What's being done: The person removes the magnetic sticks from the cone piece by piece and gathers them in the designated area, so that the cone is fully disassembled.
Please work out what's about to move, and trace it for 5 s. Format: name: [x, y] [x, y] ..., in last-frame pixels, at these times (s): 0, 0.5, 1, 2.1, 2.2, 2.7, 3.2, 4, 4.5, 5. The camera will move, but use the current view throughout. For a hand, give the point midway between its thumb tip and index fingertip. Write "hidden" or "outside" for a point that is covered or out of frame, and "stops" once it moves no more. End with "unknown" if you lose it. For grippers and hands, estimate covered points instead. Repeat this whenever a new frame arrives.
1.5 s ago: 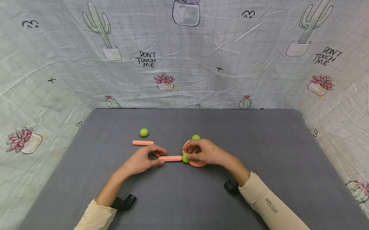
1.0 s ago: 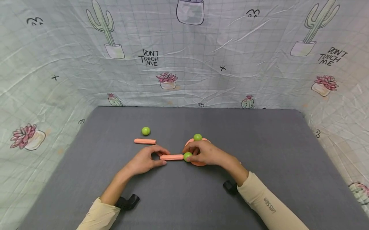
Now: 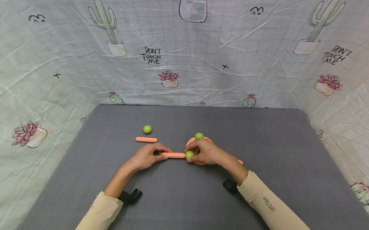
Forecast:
straight pink magnetic stick: [174, 155] [174, 155] [173, 154] [161, 148] [159, 148] [152, 147] [146, 147] stops
left hand: [168, 156] [168, 155] [168, 155] [155, 150] [153, 149] [147, 148] [140, 146] [138, 146] [140, 144] [159, 140]
right hand: [185, 159] [185, 159] [185, 158] [186, 156] [186, 156] [186, 156] [186, 156] [186, 156] [194, 148] [206, 144]

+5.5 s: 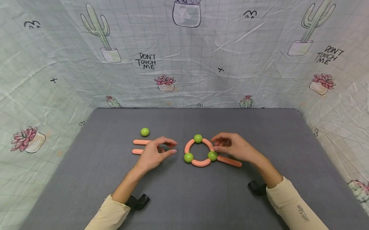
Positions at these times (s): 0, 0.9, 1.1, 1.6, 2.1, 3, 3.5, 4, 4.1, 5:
straight pink magnetic stick: [229, 161] [229, 161] [229, 161] [229, 161] [229, 160] [228, 157] [229, 157] [233, 151] [234, 149] [242, 139]
left hand: [175, 149] [191, 151] [196, 153] [204, 156] [210, 156] stops
right hand: [212, 147] [221, 151] [223, 153] [226, 158] [226, 161] [228, 159] [229, 159] [234, 152] [235, 150] [244, 139]

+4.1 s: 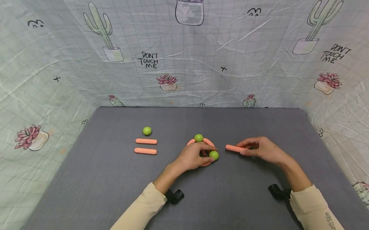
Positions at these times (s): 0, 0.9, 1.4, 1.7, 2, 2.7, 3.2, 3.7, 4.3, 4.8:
straight pink magnetic stick: [237, 149] [246, 139] [249, 135] stops
left hand: [214, 156] [213, 157] [213, 157] [213, 157] [213, 157] [209, 154] [201, 147] [202, 159] [201, 162] [199, 166]
right hand: [238, 150] [247, 139] [249, 135] [251, 135] [251, 135] [251, 129] [238, 131] [225, 142] [216, 154] [210, 158]

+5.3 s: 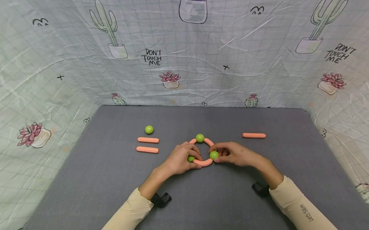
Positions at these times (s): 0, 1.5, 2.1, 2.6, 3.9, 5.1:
curved pink magnetic stick: [203, 164] [207, 170] [208, 170] [210, 167] [212, 162] [216, 159]
green magnetic ball: [191, 158] [193, 169] [194, 168] [196, 169] [201, 167] [201, 166]
green magnetic ball: [199, 138] [193, 145] [193, 145] [190, 147] stops
green magnetic ball: [214, 155] [215, 142] [215, 141] [211, 139] [204, 134] [204, 134]
curved pink magnetic stick: [192, 141] [188, 152] [187, 159] [187, 161] [192, 162] [191, 163]
curved pink magnetic stick: [210, 142] [203, 139] [203, 139] [199, 138] [193, 137] [192, 137]
left hand: [201, 165] [201, 175] [197, 170] [198, 172] [203, 169] [202, 168]
right hand: [211, 158] [214, 141] [215, 142] [213, 154] [209, 168] [212, 161]

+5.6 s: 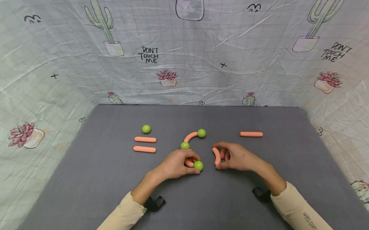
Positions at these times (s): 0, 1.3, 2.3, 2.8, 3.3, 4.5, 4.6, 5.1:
curved pink magnetic stick: [218, 156] [249, 149] [264, 150] stops
green magnetic ball: [198, 166] hidden [199, 166] [199, 166] [199, 166] [206, 162] stops
green magnetic ball: [185, 146] hidden [185, 146] [186, 146] [186, 146] [185, 158] [185, 159] [185, 162]
green magnetic ball: [201, 133] hidden [202, 133] [201, 134] [201, 134] [186, 135] [185, 136] [183, 137]
curved pink magnetic stick: [188, 162] hidden [188, 162] [186, 159] [186, 159] [193, 165] stops
curved pink magnetic stick: [190, 136] hidden [190, 136] [190, 136] [190, 136] [180, 141] [178, 142] [178, 144]
right hand: [214, 158] [244, 149] [260, 151] [258, 148] [243, 144] [214, 157] [212, 158] [205, 163]

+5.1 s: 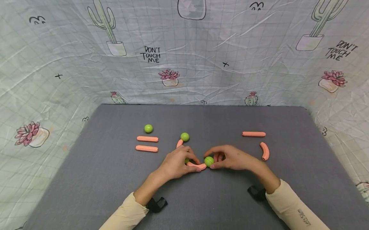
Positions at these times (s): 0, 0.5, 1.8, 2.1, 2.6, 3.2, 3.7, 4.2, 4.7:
green magnetic ball: [209, 162] [209, 162] [210, 154] [207, 148] [202, 137] [194, 131] [189, 130] [182, 128] [175, 127]
green magnetic ball: [185, 137] [188, 139] [186, 138] [186, 139] [186, 139] [185, 139] [180, 143] stops
curved pink magnetic stick: [197, 166] [197, 168] [197, 168] [197, 168] [197, 168] [197, 169] [203, 165] stops
curved pink magnetic stick: [179, 144] [181, 146] [180, 145] [180, 145] [180, 145] [180, 144] [178, 149] [180, 156] [182, 162]
left hand: [199, 168] [198, 170] [196, 170] [196, 170] [195, 169] [191, 167] [192, 167] stops
right hand: [206, 162] [206, 164] [207, 155] [205, 150] [199, 139] [192, 132] [187, 131] [180, 128] [173, 127]

